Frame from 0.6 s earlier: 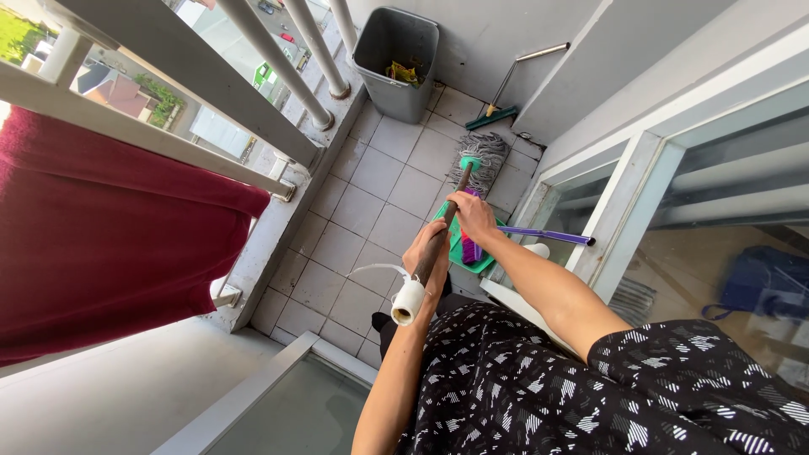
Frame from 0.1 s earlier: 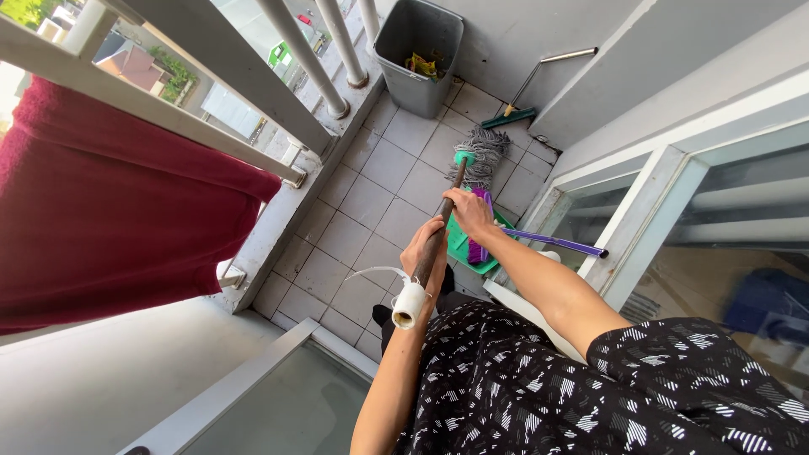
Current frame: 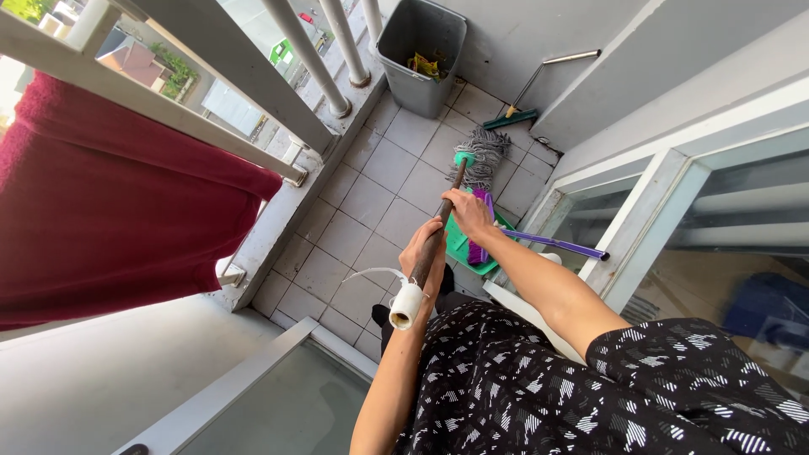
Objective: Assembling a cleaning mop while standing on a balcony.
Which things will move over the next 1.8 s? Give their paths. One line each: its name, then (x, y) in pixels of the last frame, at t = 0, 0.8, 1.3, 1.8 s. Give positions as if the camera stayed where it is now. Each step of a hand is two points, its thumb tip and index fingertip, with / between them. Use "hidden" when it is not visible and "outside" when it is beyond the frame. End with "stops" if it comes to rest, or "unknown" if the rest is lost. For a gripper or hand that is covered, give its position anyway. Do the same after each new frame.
string mop with brown handle: (445, 212) (415, 215) (393, 221) (376, 231)
left hand: (445, 233)/(438, 224) (416, 235)/(409, 228) (395, 244)/(386, 237) (377, 257)/(367, 250)
right hand: (451, 205)/(444, 196) (424, 204)/(414, 197) (403, 209)/(393, 204) (384, 218)/(377, 214)

